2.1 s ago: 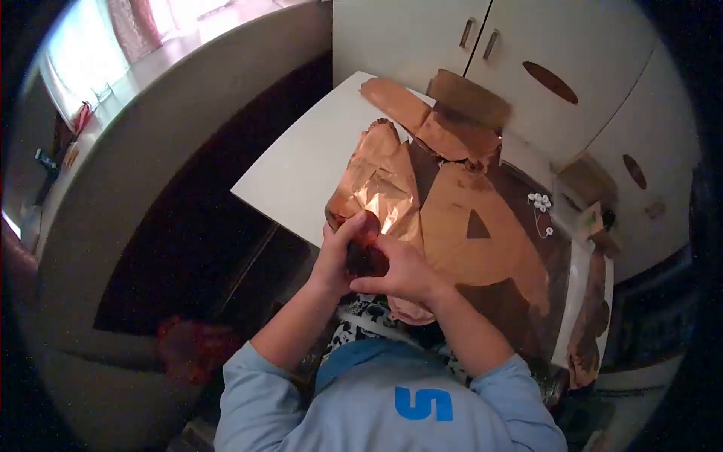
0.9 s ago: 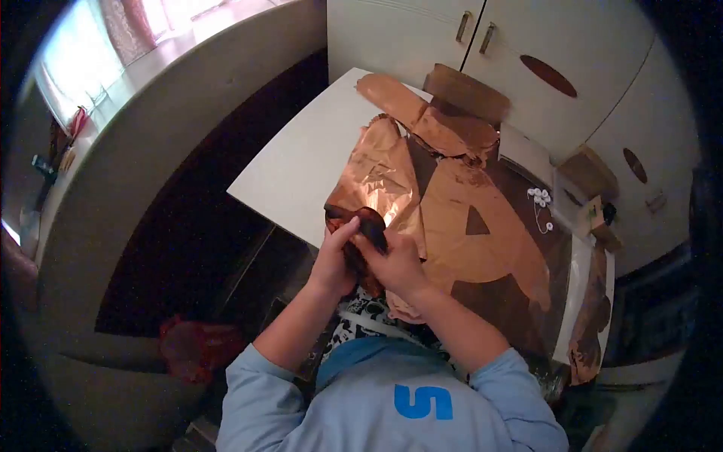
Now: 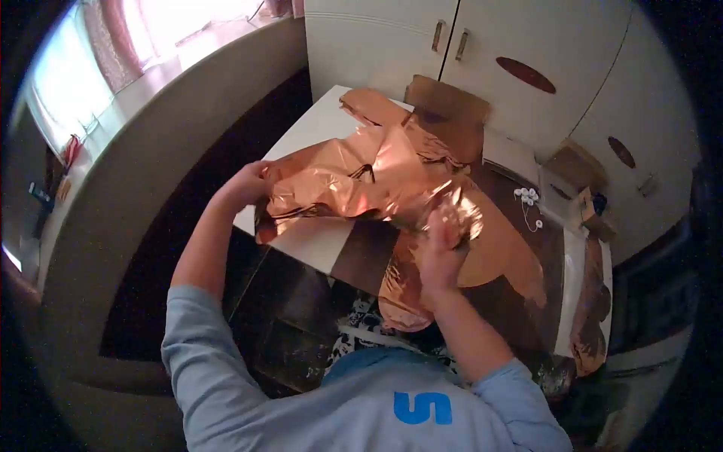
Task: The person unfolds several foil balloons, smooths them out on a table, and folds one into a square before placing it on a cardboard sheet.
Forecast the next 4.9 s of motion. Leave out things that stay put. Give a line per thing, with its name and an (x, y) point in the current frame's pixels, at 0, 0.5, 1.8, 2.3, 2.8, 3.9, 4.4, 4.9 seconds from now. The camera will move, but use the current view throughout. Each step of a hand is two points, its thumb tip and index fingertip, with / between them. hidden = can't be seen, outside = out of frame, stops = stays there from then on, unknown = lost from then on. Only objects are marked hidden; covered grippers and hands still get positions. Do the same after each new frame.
stack of shiny rose-gold foil letter balloons: (361, 181) (354, 183) (329, 188) (323, 182) (329, 191) stops
clear plastic bag: (554, 255) (554, 255) hidden hidden hidden (557, 277) (425, 293) (364, 302)
left hand: (280, 187)/(284, 172) (284, 147)/(291, 128) (313, 254)/(291, 250) (288, 250)/(267, 229) (264, 247)/(253, 222) (361, 333)/(372, 343) (408, 287)/(406, 260) (331, 275)/(344, 262)
right hand: (437, 215)/(431, 217) (333, 290)/(333, 285) (357, 177)/(359, 160) (350, 144)/(356, 133) (359, 157)/(368, 142) (551, 328)/(556, 325) (449, 367)/(449, 340) (415, 283)/(394, 262)

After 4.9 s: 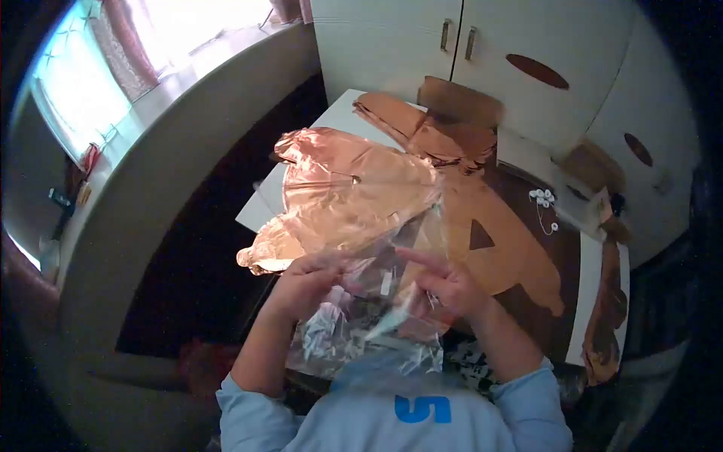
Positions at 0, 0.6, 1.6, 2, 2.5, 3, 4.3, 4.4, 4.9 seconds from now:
stack of shiny rose-gold foil letter balloons: (339, 192) (339, 192) (347, 186) (351, 182) (356, 179) (345, 185) (338, 190) stops
clear plastic bag: (367, 305) (318, 285) (217, 268) (244, 240) (260, 224) (260, 224) hidden hidden (253, 197)
left hand: (335, 278)/(349, 266) (212, 288)/(268, 262) (197, 268)/(186, 246) (226, 229)/(226, 209) (246, 206)/(240, 193) (270, 183)/(258, 157) (294, 195)/(279, 165) (295, 196)/(279, 165) (351, 240)/(343, 206)
right hand: (417, 288)/(397, 266) (381, 307)/(362, 302) (286, 228)/(288, 224) (294, 216)/(300, 215) (310, 176)/(314, 179) (278, 227)/(282, 215) (400, 187)/(412, 169) (401, 189)/(410, 172) (484, 217)/(487, 196)

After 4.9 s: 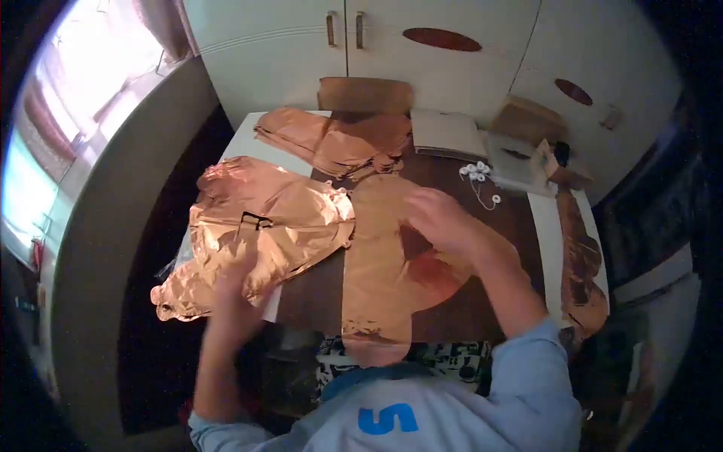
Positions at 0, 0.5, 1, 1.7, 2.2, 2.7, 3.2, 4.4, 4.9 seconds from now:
copper foil letter A balloon: (395, 254) (445, 272) (426, 265) (380, 270) stops
copper triangular foil balloon: hidden hidden (592, 265) (585, 261) (583, 257) (594, 250) (669, 298) (448, 259) (435, 267)
left hand: (270, 289)/(252, 256) (398, 301)/(401, 268) (411, 292)/(415, 259) (411, 298)/(418, 267) (499, 276)/(508, 255) (570, 260)/(569, 234) (582, 251)/(578, 226) (382, 299)/(377, 286) (396, 155)/(389, 145)
right hand: (408, 220)/(406, 196) (488, 321)/(501, 292) (500, 239)/(506, 236) (570, 225)/(574, 227) (575, 233)/(575, 233) (613, 239)/(613, 238) (680, 275)/(684, 275) (426, 216)/(440, 190) (426, 219)/(443, 192)

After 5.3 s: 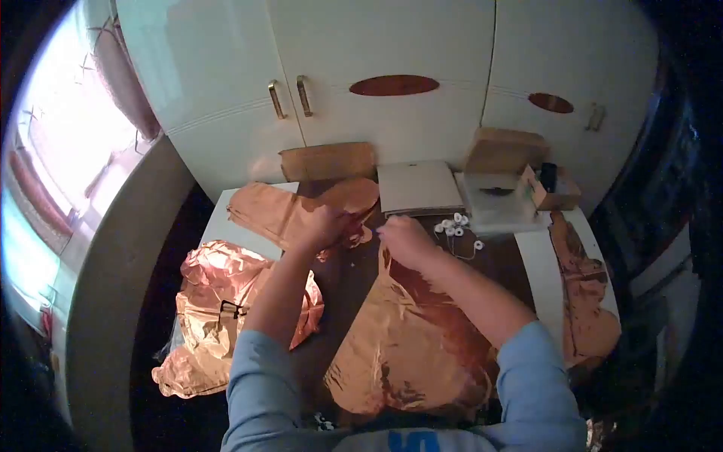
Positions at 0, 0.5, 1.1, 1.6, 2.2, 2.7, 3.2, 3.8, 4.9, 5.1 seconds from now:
copper triangular foil balloon: (305, 215) (301, 214) (300, 214) (299, 213) (295, 215) (363, 205) (455, 352) (448, 333) (441, 339) (439, 339)
left hand: (354, 220)/(348, 218) (350, 213)/(345, 205) (342, 218)/(341, 212) (341, 214)/(343, 202) (335, 220)/(334, 201) (318, 251)/(313, 228) (397, 264)/(401, 261) (393, 275)/(400, 274) (389, 343)/(389, 323) (377, 356)/(372, 350)
right hand: (385, 242)/(379, 234) (354, 211)/(350, 207) (364, 227)/(359, 220) (351, 214)/(351, 208) (334, 213)/(330, 203) (402, 220)/(390, 195) (516, 415)/(519, 413) (478, 409)/(478, 403) (450, 416)/(448, 406) (457, 412)/(457, 402)

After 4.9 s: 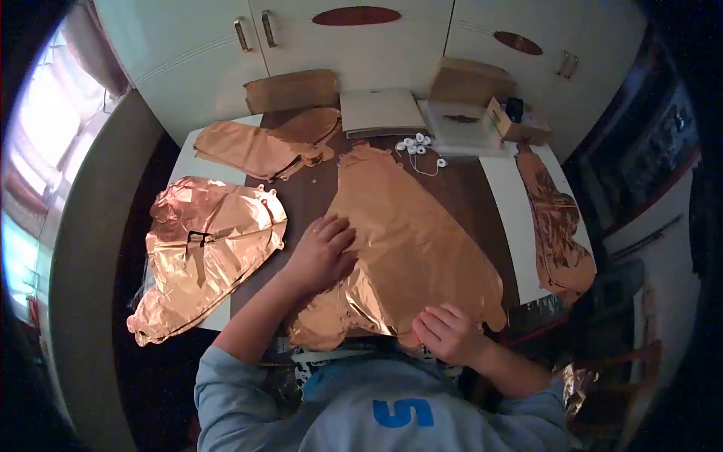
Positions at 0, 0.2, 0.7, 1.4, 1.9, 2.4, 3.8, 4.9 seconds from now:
copper triangular foil balloon: (407, 249) (404, 246) (406, 249) (408, 252) (408, 251) (406, 252) (397, 262) (401, 260)
left hand: (353, 254)/(351, 232) (340, 265)/(336, 261) (353, 255)/(343, 238) (353, 275)/(338, 241) (355, 277)/(335, 241) (353, 277)/(330, 239) (351, 296)/(357, 277) (378, 328)/(384, 306)
right hand: (424, 335)/(420, 323) (430, 329)/(429, 316) (433, 328)/(432, 316) (428, 339)/(425, 328) (426, 339)/(424, 327) (419, 337)/(414, 320) (449, 343)/(440, 345) (454, 326)/(454, 313)

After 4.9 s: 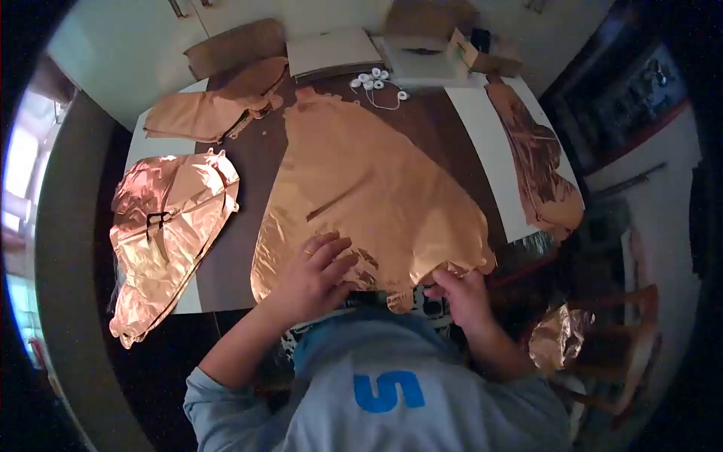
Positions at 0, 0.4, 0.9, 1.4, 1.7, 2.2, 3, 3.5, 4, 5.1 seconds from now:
left hand: (351, 284)/(354, 258) (349, 224)/(350, 200) (352, 208)/(354, 184) (355, 209)/(354, 182) (353, 208)/(352, 180) (354, 209)/(350, 180) (349, 202)/(346, 169) (345, 215)/(347, 183) stops
right hand: (436, 272)/(435, 257) (444, 268)/(439, 257) (449, 263)/(445, 252) (444, 189)/(453, 185) (399, 150)/(410, 145) (397, 150)/(392, 132) (375, 172)/(364, 143) (379, 178)/(365, 143) (412, 190)/(411, 154) (390, 296)/(386, 280)

